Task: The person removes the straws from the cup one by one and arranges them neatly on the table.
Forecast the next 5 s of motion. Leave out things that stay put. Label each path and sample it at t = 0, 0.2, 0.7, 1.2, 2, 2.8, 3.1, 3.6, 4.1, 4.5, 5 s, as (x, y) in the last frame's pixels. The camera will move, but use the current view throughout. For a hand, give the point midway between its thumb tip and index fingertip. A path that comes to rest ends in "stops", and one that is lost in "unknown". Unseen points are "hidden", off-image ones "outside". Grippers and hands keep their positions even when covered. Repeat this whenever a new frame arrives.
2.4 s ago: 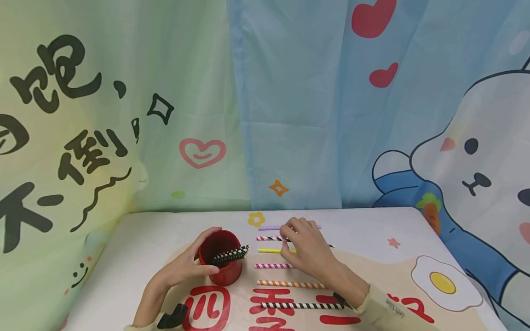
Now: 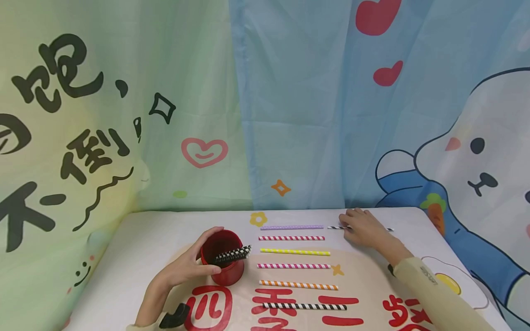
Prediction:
right hand: (347, 227) (348, 226) (348, 227) (349, 227) (345, 224) (324, 226) (312, 231) (289, 242) (266, 248) (254, 246) (248, 249)

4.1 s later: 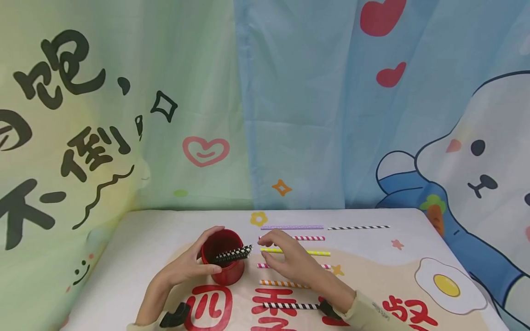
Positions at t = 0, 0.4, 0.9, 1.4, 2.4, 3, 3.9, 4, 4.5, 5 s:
black straw with white motifs: hidden hidden hidden hidden (233, 255) (243, 250) (274, 234) (282, 232) (302, 227) (317, 233)
right hand: (267, 248) (255, 246) (249, 249) (248, 253) (247, 255) (252, 249) (289, 232) (295, 230) (307, 226) (314, 233)

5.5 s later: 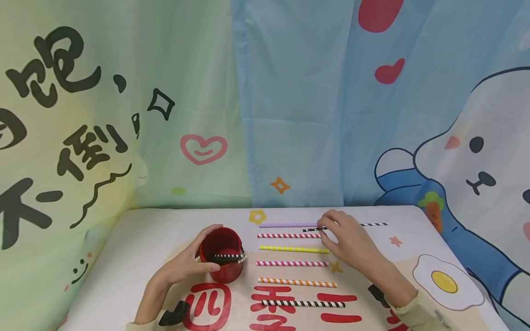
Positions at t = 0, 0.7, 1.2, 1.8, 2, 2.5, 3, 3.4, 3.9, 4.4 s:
black straw with white motifs: (333, 230) (355, 231) (365, 233) stops
right hand: (323, 230) (343, 230) (350, 232) (349, 233) (349, 233) (349, 233) (349, 232) (345, 230) (329, 234) (296, 246)

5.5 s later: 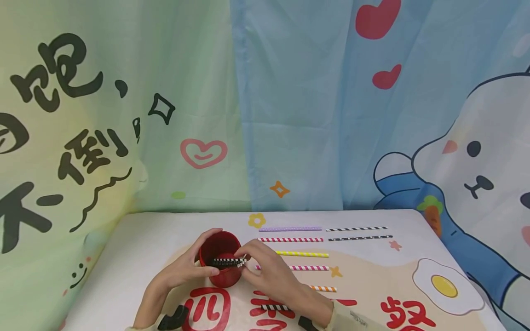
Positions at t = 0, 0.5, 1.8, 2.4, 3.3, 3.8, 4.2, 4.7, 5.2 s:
black and white striped straw: (231, 260) (230, 261) (235, 256) (244, 250) (269, 243) (299, 242) (314, 246) (331, 250) (348, 252)
right hand: (245, 259) (244, 260) (247, 256) (257, 249) (286, 242) (304, 239) (307, 243) (315, 247) (330, 247)

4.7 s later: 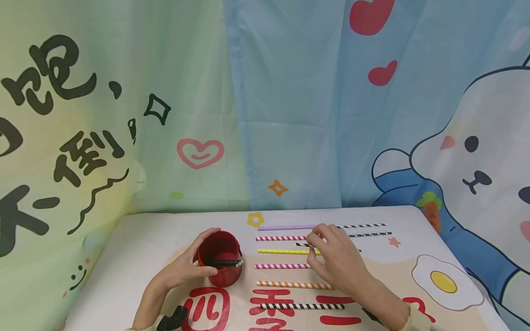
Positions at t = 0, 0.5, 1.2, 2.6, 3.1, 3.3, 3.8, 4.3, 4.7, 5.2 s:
black and white striped straw: (329, 248) (347, 250) (366, 250) stops
right hand: (314, 246) (329, 245) (347, 246) (349, 249) (348, 247) (345, 246) (331, 242) (308, 249) (284, 252) (251, 258)

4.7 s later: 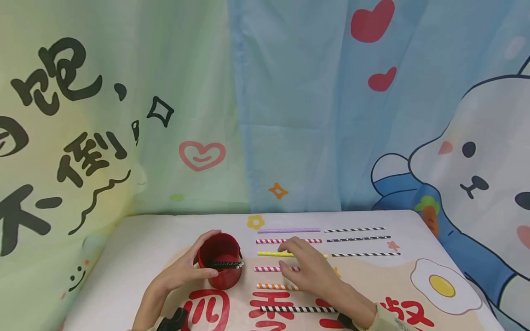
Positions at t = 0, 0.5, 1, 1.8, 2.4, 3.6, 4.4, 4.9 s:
black straw with small white dots: hidden hidden hidden (227, 264) (228, 264) (255, 254) (293, 247) (291, 255)
right hand: (284, 255) (252, 260) (240, 264) (240, 263) (240, 262) (268, 252) (297, 245) (289, 257)

